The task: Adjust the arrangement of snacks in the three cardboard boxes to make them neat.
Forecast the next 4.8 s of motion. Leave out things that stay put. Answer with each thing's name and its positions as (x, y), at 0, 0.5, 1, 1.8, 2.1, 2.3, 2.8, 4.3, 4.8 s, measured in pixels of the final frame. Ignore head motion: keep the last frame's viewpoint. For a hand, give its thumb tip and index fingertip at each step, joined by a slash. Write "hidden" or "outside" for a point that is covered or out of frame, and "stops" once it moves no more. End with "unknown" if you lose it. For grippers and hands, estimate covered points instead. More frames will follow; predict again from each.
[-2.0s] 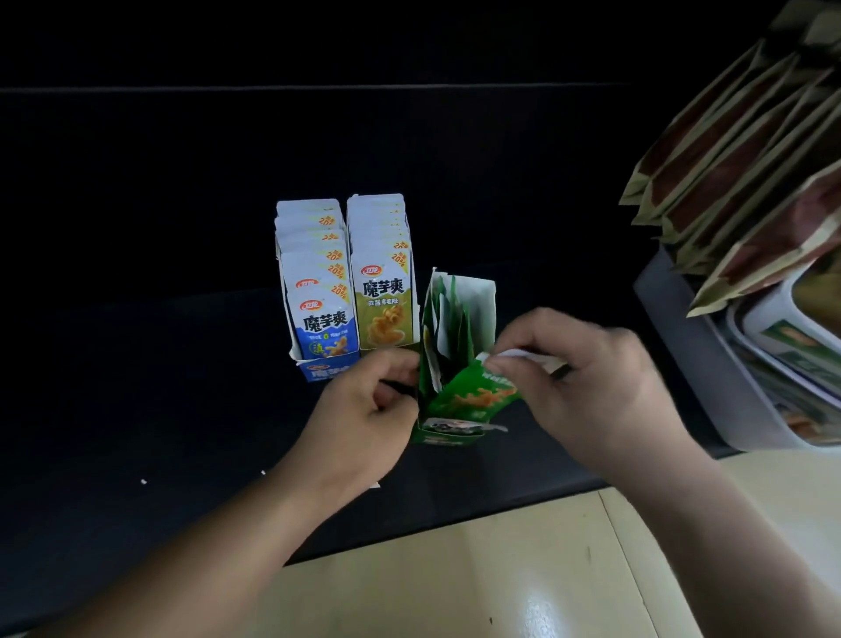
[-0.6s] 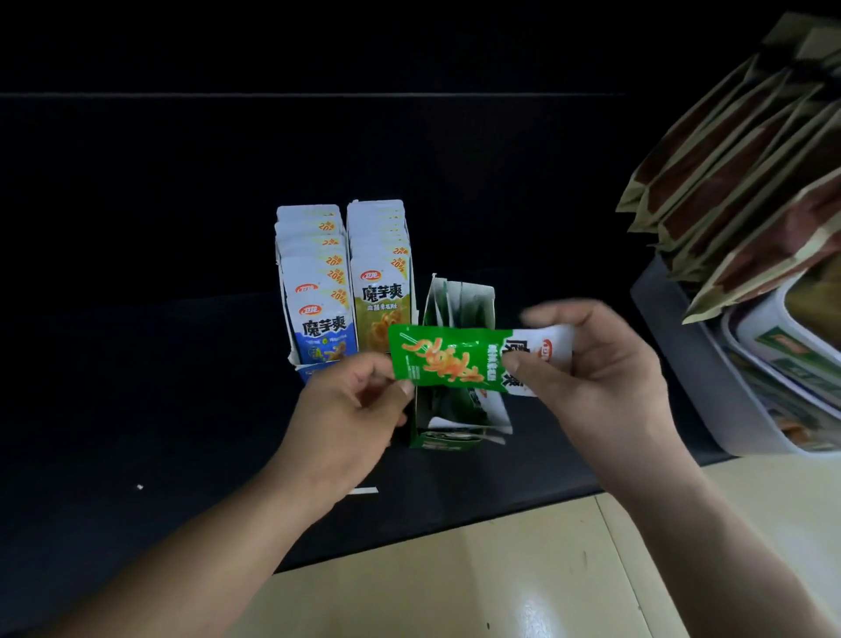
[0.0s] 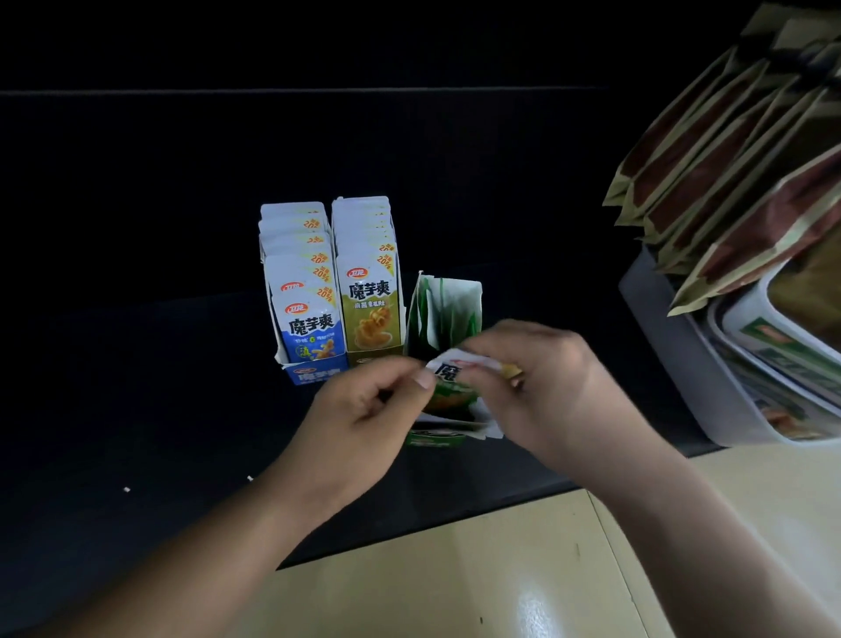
green konjac snack packet: (460, 378) (457, 381) (481, 417) hidden hidden hidden hidden hidden hidden
green konjac snack packet: hidden hidden (479, 357) (448, 354) (442, 365) (444, 384) (453, 391) hidden hidden
green konjac snack packet: hidden hidden hidden hidden hidden hidden hidden (468, 357) (448, 375)
left hand: (430, 372)/(445, 398) (426, 376)/(430, 388) (433, 421)/(443, 424) (462, 415)/(453, 359) (413, 358)/(426, 361) (411, 384)/(442, 374) (432, 363)/(433, 375) (419, 392)/(424, 419) (428, 331)/(412, 361)
right hand: (470, 374)/(460, 361) (476, 426)/(485, 420) (522, 341)/(515, 353) (476, 342)/(470, 354) (468, 350)/(471, 303) (470, 381)/(467, 386) (448, 343)/(462, 357) (476, 334)/(481, 339) (471, 346)/(462, 355)

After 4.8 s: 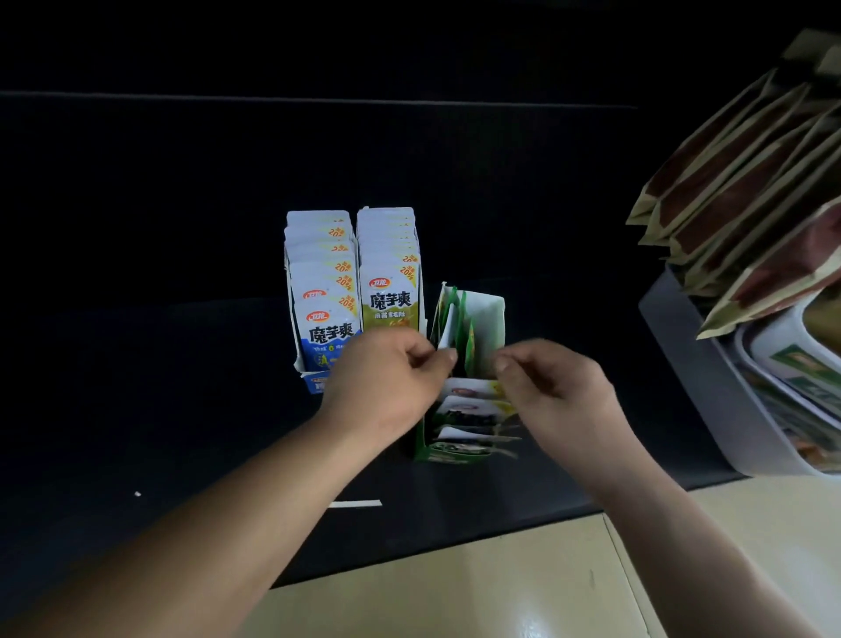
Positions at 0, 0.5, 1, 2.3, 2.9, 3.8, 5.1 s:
green konjac snack packet: (448, 332) (428, 344) (460, 357) (454, 410) hidden hidden hidden
green konjac snack packet: hidden hidden hidden (465, 348) (493, 358) (515, 332) hidden
left hand: (454, 345)/(436, 375) (389, 336)/(392, 351) (427, 332)/(437, 335) (450, 417)/(467, 384) (436, 399)/(463, 397) (446, 391)/(471, 379) (443, 410)/(461, 418)
right hand: (498, 363)/(489, 371) (474, 418)/(480, 379) (464, 391)/(504, 366) (475, 421)/(481, 444) (509, 354)/(512, 374) (546, 340)/(544, 334) (516, 341)/(518, 356)

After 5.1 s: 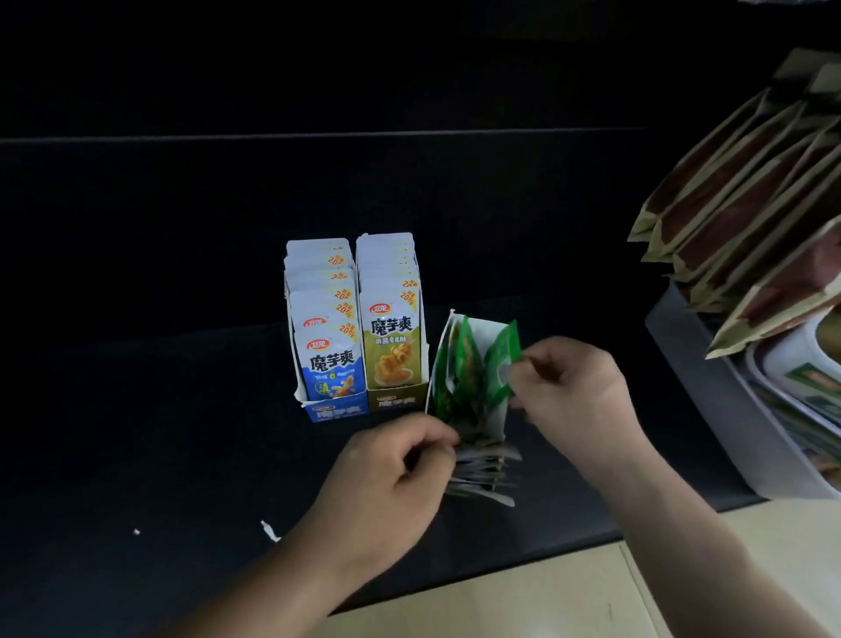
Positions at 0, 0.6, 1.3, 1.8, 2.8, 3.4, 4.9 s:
green konjac snack packet: (501, 366) (481, 369) (479, 419) hidden hidden hidden hidden
green konjac snack packet: hidden hidden (479, 367) (479, 367) (479, 367) (475, 362) (505, 375)
left hand: (448, 441)/(466, 449) (436, 392)/(448, 419) (458, 424)/(468, 440) (511, 494)/(500, 435) (486, 484)/(492, 443) (461, 433)/(474, 444) (461, 427)/(465, 447)
right hand: (521, 366)/(523, 382) (518, 373)/(536, 336) (498, 435)/(482, 443) (524, 414)/(503, 400) (505, 361)/(492, 362) (458, 383)/(467, 352) (525, 370)/(513, 355)

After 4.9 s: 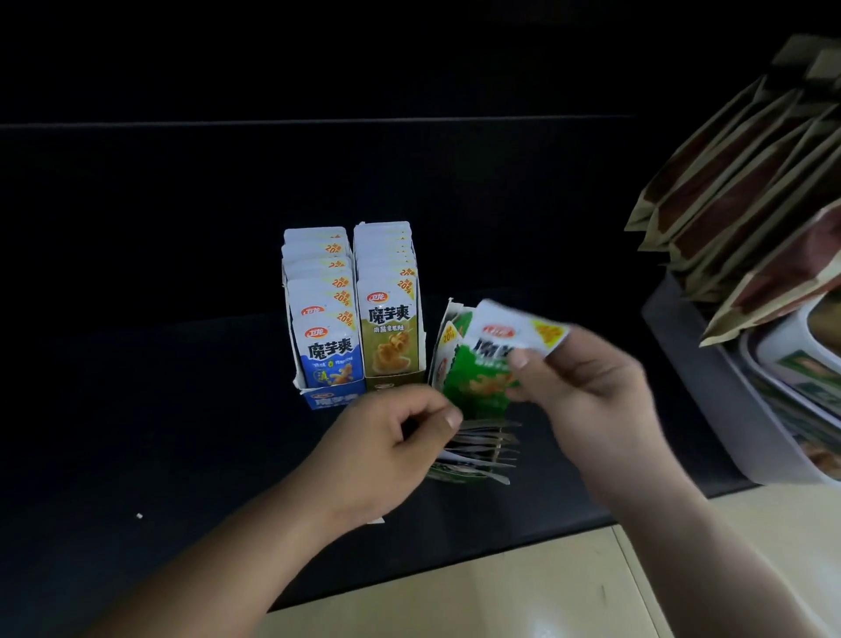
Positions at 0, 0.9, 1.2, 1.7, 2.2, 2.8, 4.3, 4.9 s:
green konjac snack packet: (497, 358) (466, 371) hidden hidden hidden hidden hidden hidden
green konjac snack packet: hidden (470, 339) (470, 339) (465, 372) (577, 298) (498, 280) (503, 325) (484, 365)
green konjac snack packet: hidden hidden hidden (442, 356) (537, 277) (503, 262) (458, 344) (458, 344)
left hand: (455, 413)/(459, 432) (426, 358)/(455, 343) (450, 401)/(474, 407) (458, 410)/(458, 428) (456, 344)/(469, 377) (451, 306)/(451, 301) (431, 390)/(452, 389) (434, 392)/(450, 375)
right hand: (518, 357)/(507, 342) (506, 390)/(508, 370) (511, 355)/(499, 329) (465, 376)/(462, 363) (565, 317)/(566, 313) (545, 311)/(534, 281) (519, 299)/(507, 305) (530, 376)/(480, 350)

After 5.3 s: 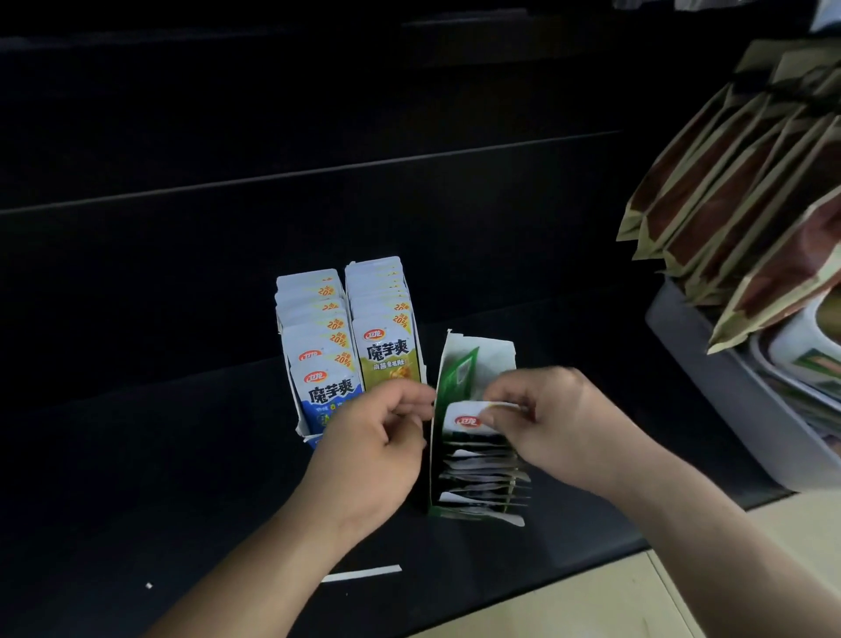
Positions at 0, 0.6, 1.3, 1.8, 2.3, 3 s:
green cardboard snack box: (473, 431) (473, 431) (473, 431) (477, 435) (474, 427) (456, 355)
green konjac snack packet: (473, 422) (491, 434) hidden hidden hidden hidden
green konjac snack packet: (457, 376) (480, 340) (533, 307) (472, 387) (480, 333) (449, 270)
left hand: (409, 421)/(443, 404) (462, 345)/(474, 342) (458, 455)/(450, 401) (478, 519)/(443, 386) (466, 440)/(436, 364) (393, 448)/(378, 386)
right hand: (482, 412)/(489, 422) (544, 363)/(525, 375) (548, 314)/(542, 297) (505, 400)/(507, 421) (522, 416)/(517, 380) (476, 416)/(488, 331)

